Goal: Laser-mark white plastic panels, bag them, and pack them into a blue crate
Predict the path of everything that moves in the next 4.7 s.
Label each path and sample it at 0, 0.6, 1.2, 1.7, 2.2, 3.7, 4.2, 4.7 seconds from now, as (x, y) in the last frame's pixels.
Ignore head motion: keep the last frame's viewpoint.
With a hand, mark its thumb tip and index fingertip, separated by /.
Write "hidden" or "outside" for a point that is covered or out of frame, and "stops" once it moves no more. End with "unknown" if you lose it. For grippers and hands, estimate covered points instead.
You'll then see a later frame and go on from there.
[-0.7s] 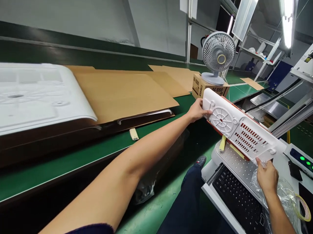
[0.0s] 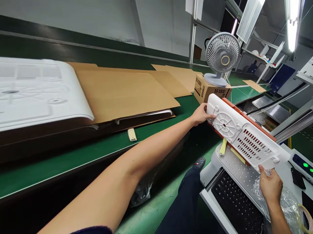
white slotted plastic panel: (241, 133) (240, 131) (242, 129) (240, 130) (244, 135) (246, 138) stops
clear plastic bag: (285, 205) (285, 205) (285, 205) (285, 205) (285, 205) outside outside outside
left hand: (216, 116)/(210, 106) (218, 114)/(212, 105) (218, 114)/(213, 106) (218, 113)/(212, 106) (219, 126)/(214, 119) outside unknown

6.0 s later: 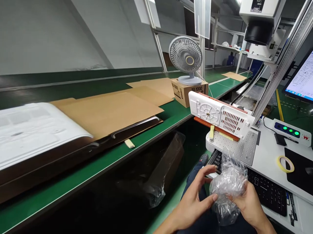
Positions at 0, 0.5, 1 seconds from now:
right hand: (224, 198)/(228, 181) (230, 200)/(237, 181) (241, 189)/(239, 179)

